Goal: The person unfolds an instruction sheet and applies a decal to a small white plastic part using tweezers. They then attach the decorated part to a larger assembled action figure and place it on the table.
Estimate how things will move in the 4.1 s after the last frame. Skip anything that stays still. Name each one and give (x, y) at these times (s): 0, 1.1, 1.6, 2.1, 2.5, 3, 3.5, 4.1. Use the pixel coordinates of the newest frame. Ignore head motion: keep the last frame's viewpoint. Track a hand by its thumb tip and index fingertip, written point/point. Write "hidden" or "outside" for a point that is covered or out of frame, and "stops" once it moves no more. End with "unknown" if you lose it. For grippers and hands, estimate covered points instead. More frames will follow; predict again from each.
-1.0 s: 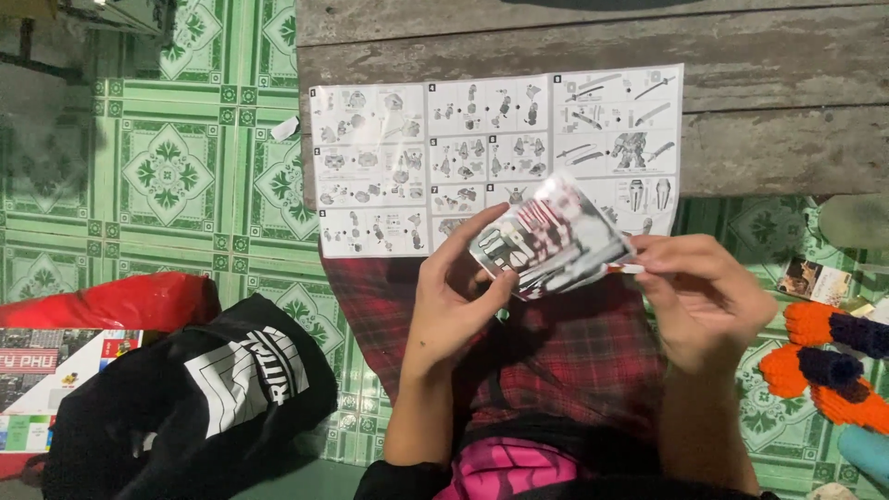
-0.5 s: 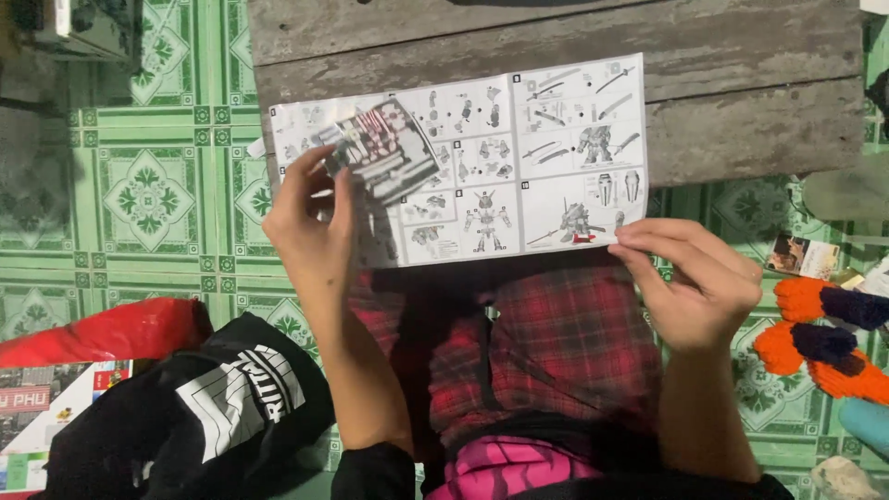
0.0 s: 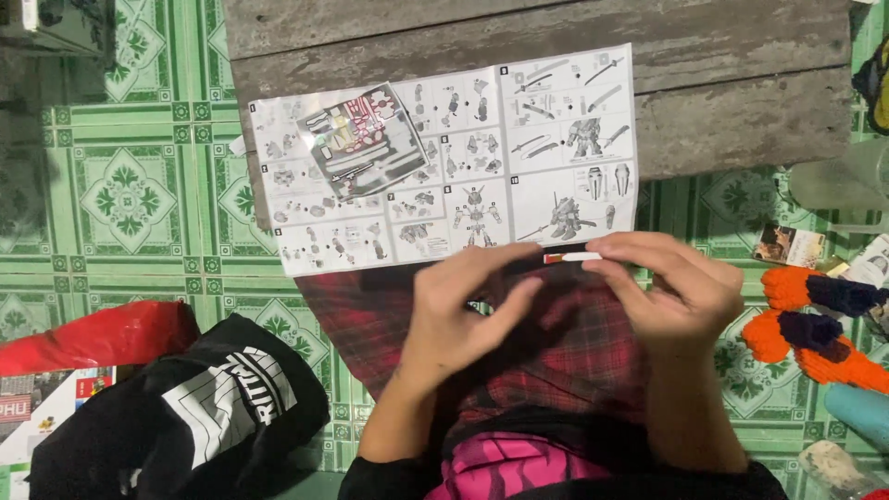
thin white and red plastic part: (576, 257) (589, 280) (584, 285) (575, 297) (571, 288) (554, 212) (544, 139) hidden
red and white robot action figure: hidden hidden hidden hidden hidden outside outside (433, 115)
left hand: (532, 288)/(531, 245) (543, 292)/(541, 280) (537, 296)/(534, 281) (535, 292)/(532, 284) (529, 282)/(529, 274) (319, 36)/(320, 31) outside (438, 128)/(410, 72)
right hand: (586, 261)/(608, 250) (581, 281)/(598, 271) (572, 285)/(593, 279) (561, 290)/(582, 297) (553, 282)/(577, 289) (560, 211)/(558, 206) (549, 154)/(558, 127) (505, 123)/(497, 130)

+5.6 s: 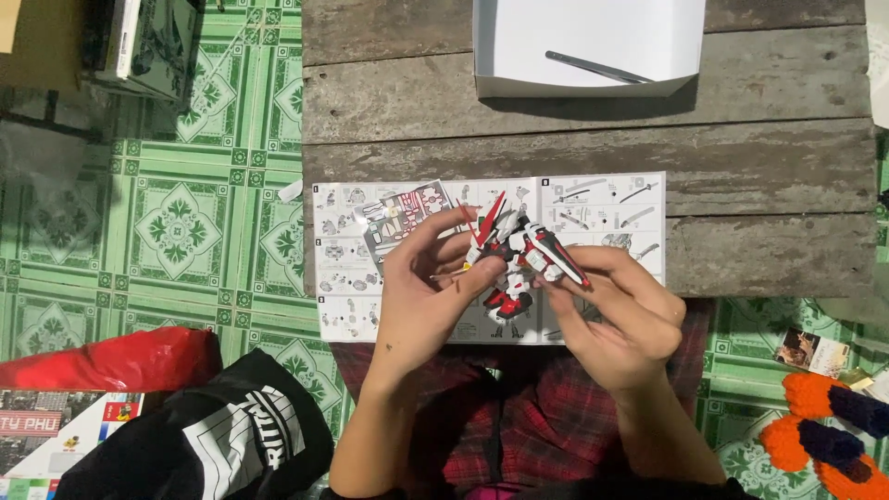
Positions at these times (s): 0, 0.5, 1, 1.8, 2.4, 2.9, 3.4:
red and white robot action figure: (511, 260) (509, 260) (516, 266) (513, 279) (394, 89) (382, 67) (389, 74)
left hand: (499, 267)/(479, 215) (504, 267)/(482, 217) (515, 280)/(488, 221) (500, 293)/(482, 231) (395, 115)/(353, 46) (388, 104)/(348, 32) (375, 136)/(309, 20)
right hand: (547, 277)/(550, 274) (556, 266)/(556, 274) (563, 260)/(561, 272) (549, 272)/(551, 255) (543, 250)/(566, 209) (535, 249)/(543, 215) (542, 249)/(548, 212)

